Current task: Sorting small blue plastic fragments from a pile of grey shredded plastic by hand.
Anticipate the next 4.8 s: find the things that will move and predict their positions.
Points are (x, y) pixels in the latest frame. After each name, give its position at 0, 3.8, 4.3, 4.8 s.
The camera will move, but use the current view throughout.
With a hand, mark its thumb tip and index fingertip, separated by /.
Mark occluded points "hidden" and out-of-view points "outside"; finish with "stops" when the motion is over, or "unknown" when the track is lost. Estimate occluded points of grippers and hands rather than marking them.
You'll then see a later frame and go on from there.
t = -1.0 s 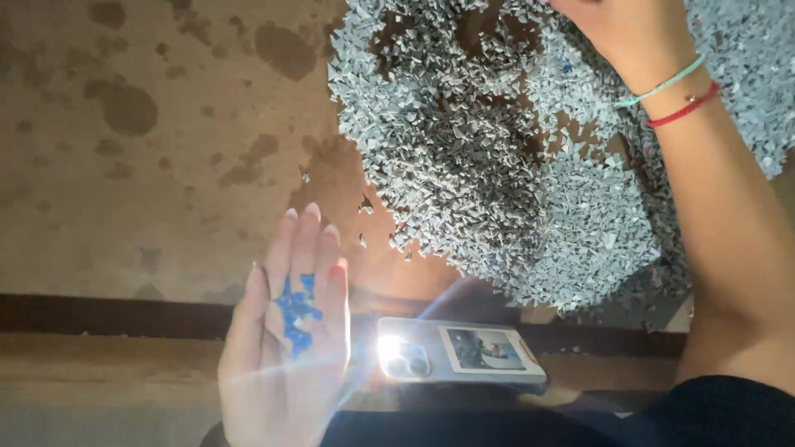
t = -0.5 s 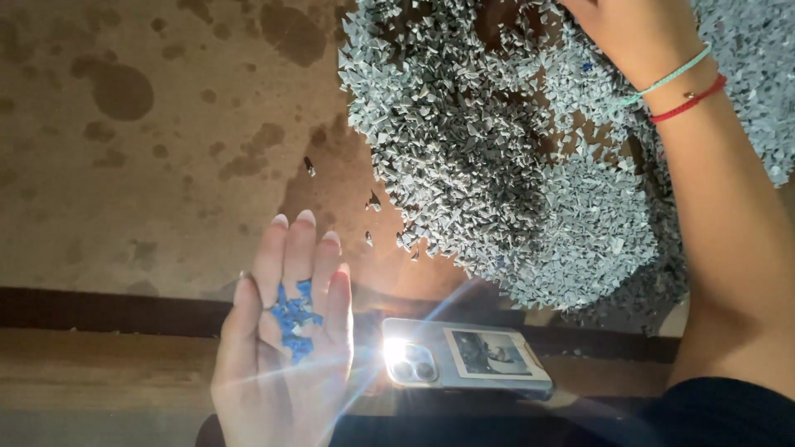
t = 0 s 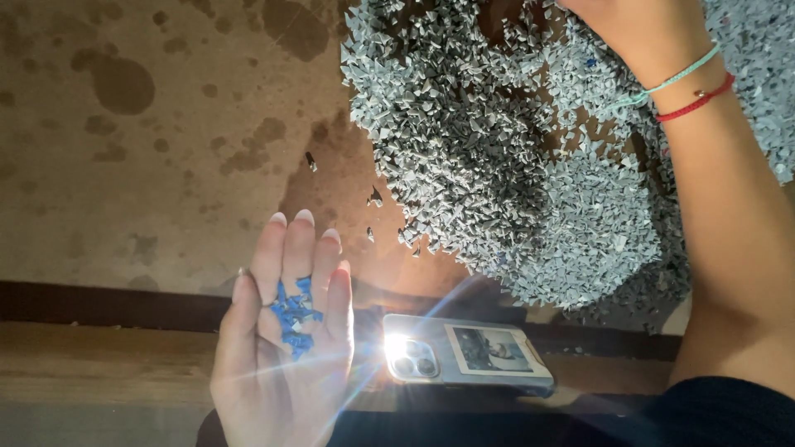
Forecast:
handful of blue plastic fragments: (296, 317) (390, 322) (379, 324) (380, 324)
left hand: (247, 282)/(281, 224) (360, 276)/(414, 221) (348, 277)/(401, 221) (349, 279)/(403, 223)

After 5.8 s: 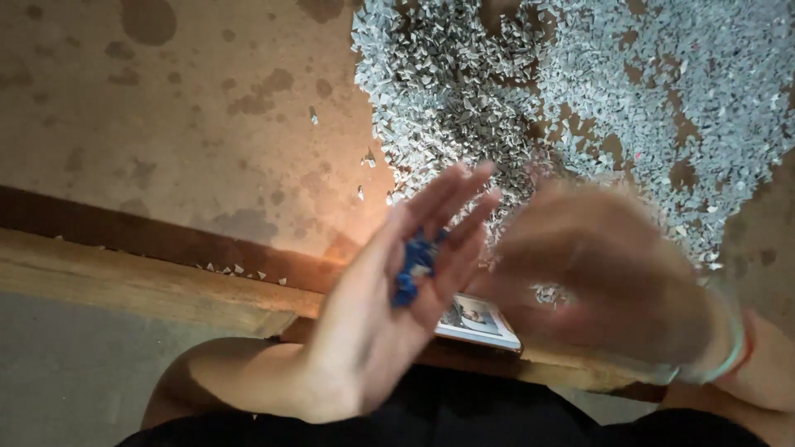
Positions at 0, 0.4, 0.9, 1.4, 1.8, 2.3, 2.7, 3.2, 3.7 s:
smartphone in clear case with photo: (470, 323) (470, 323) (470, 323) (470, 323) (470, 323) (470, 323) (445, 304) (689, 125) (707, 135)
handful of blue plastic fragments: (416, 266) (423, 262) (377, 255) (298, 260) (302, 263) (308, 252) (312, 247) (307, 244) (303, 248)
left hand: (402, 204)/(459, 169) (413, 201)/(469, 188) (361, 187)/(407, 171) (260, 211)/(282, 190) (267, 210)/(287, 197) (272, 202)/(283, 192) (276, 200)/(292, 184) (263, 199)/(275, 183) (256, 201)/(267, 189)
right hand: (488, 242)/(486, 246) (449, 315)/(427, 275) (483, 205)/(517, 108) (469, 62)/outside (492, 72)/(545, 1) (478, 215)/(513, 171) (493, 351)/(460, 283) (660, 174)/(678, 138) (701, 176)/(729, 132)

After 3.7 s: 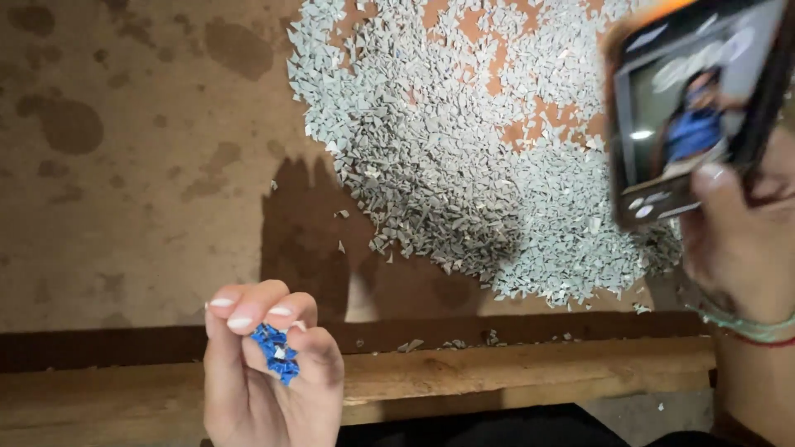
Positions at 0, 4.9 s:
smartphone in clear case with photo: (696, 109) (436, 353)
left hand: (218, 312)/(221, 308) (223, 315)/(240, 335)

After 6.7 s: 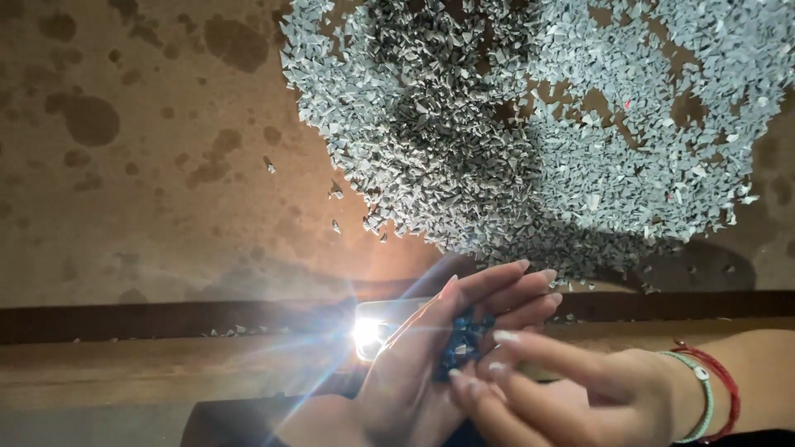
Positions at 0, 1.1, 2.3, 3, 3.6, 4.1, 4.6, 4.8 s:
smartphone in clear case with photo: (404, 320) (404, 320) (404, 320) (404, 320) (441, 313) (456, 283) (528, 208) (519, 235)
handful of blue plastic fragments: (462, 348) (249, 301) (246, 317) (241, 313) stops
left hand: (454, 286)/(517, 271) (202, 271)/(211, 230) (197, 287)/(189, 257) (195, 270)/(179, 258) (190, 279)/(180, 261) (186, 283)/(165, 265) (179, 285)/(161, 271) (182, 286)/(159, 274)
right hand: (486, 386)/(473, 383) (439, 242)/(443, 123) (474, 19)/(521, 32) (420, 176)/(434, 57) (462, 343)/(438, 301) (507, 309)/(485, 279) (595, 226)/(559, 188) (575, 270)/(563, 211)

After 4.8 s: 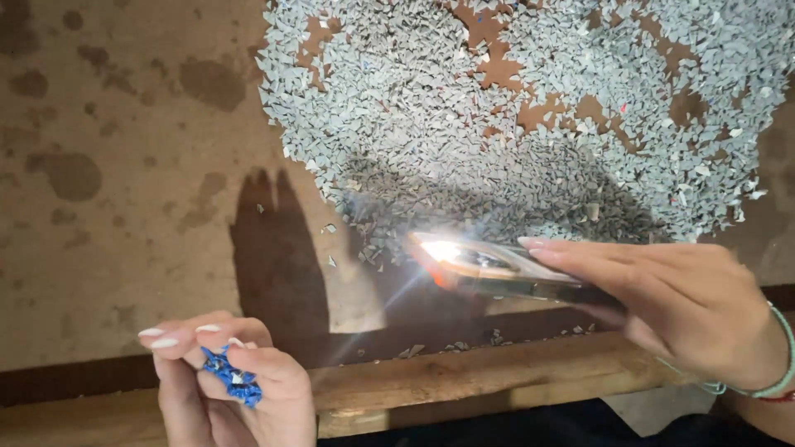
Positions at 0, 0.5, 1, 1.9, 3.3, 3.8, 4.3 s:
smartphone in clear case with photo: (512, 271) (523, 237) (498, 262) (451, 352) (446, 362) stops
handful of blue plastic fragments: (231, 376) (230, 379) (231, 376) (226, 385) (227, 394) (236, 375) (396, 373)
left hand: (171, 352)/(145, 347) (170, 349)/(146, 349) (181, 342)/(134, 344) (175, 355)/(119, 355) (175, 366)/(147, 371) (184, 343)/(188, 334) (372, 314)/(426, 267)
right hand: (572, 304)/(555, 247) (577, 269)/(568, 225) (565, 290)/(539, 242) (506, 382)/(464, 346) unknown

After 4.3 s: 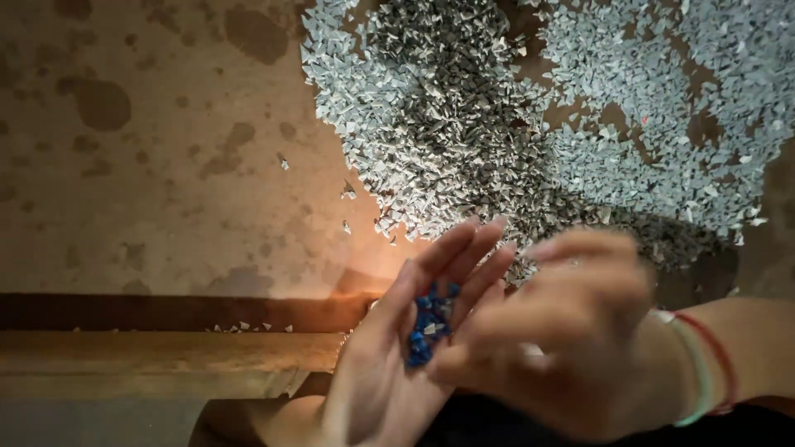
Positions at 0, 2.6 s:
handful of blue plastic fragments: (429, 325) (307, 297)
left hand: (412, 265)/(469, 228) (266, 257)/(294, 211)
right hand: (451, 353)/(474, 348) (559, 15)/(609, 9)

